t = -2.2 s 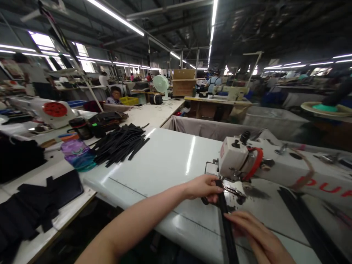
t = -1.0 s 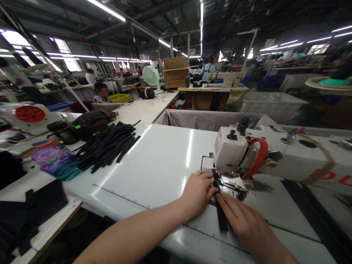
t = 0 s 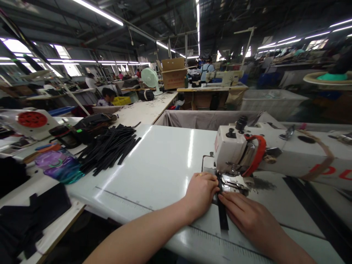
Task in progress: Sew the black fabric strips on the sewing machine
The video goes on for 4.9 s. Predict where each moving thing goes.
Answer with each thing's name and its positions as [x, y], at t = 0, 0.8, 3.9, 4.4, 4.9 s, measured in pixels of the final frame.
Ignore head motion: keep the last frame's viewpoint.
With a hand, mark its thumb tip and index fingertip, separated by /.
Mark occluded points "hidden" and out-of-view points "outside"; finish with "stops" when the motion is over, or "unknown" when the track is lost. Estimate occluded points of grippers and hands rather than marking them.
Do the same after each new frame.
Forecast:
black fabric strip: [222, 204] [221, 196] hidden hidden [218, 182]
right hand: [232, 207]/[220, 198] [230, 220]/[227, 224] unknown

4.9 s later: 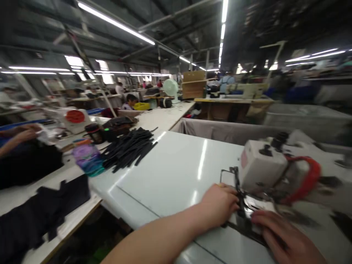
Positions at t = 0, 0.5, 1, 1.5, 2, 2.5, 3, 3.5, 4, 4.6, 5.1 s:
black fabric strip: [242, 205] [243, 207] [243, 206] [243, 201] [243, 200] [244, 201] [239, 192] [243, 247] [245, 247] [246, 248] [249, 244]
left hand: [243, 210]/[240, 210] [243, 216]/[242, 213] [244, 212]/[240, 216] [243, 209]/[245, 208] [244, 210]/[244, 208] [244, 209]/[242, 206] [235, 187]/[241, 191] [243, 208]/[236, 202] [243, 211]/[240, 216] [241, 211]/[239, 214] [241, 208]/[240, 213]
right hand: [264, 228]/[257, 225] [264, 231]/[247, 219] [264, 231]/[246, 217] [261, 225]/[246, 209] [262, 225]/[248, 211] [262, 226]/[247, 212] [265, 227]/[249, 217] [258, 236]/[239, 219] [268, 245]/[242, 225] [262, 241]/[240, 225] [261, 236]/[242, 220]

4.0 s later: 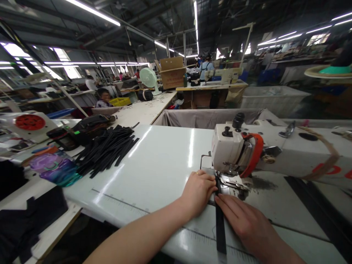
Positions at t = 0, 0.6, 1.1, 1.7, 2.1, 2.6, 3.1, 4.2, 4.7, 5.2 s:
black fabric strip: [219, 217] [220, 217] [222, 214] [218, 189] [217, 181] [218, 179] [218, 178] [215, 176] [132, 151] [129, 151]
left hand: [218, 188]/[216, 192] [217, 188]/[216, 190] [217, 186]/[216, 189] [217, 184]/[219, 189] [217, 188]/[219, 187] [219, 189]/[219, 188] [218, 188]/[219, 189] [225, 193]/[220, 169] [153, 155]/[153, 154] [229, 198]/[227, 197]
right hand: [235, 211]/[216, 200] [231, 209]/[215, 200] [230, 205]/[216, 195] [234, 204]/[222, 204] [232, 196]/[221, 190] [232, 195]/[221, 187] [232, 195]/[221, 186] unknown

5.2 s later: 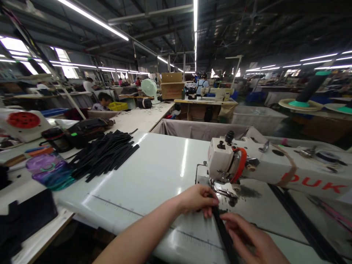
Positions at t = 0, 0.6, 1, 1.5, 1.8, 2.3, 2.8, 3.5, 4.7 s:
black fabric strip: [224, 236] [216, 227] [215, 226] [215, 222] [214, 222] [215, 224] [213, 204] [211, 188] [211, 187]
left hand: [222, 203]/[220, 203] [211, 193]/[211, 197] [212, 194]/[212, 199] [213, 192]/[212, 198] [213, 192]/[211, 198] [212, 190]/[211, 197] [210, 188]/[213, 192] [211, 189]/[213, 195] [208, 183]/[210, 181]

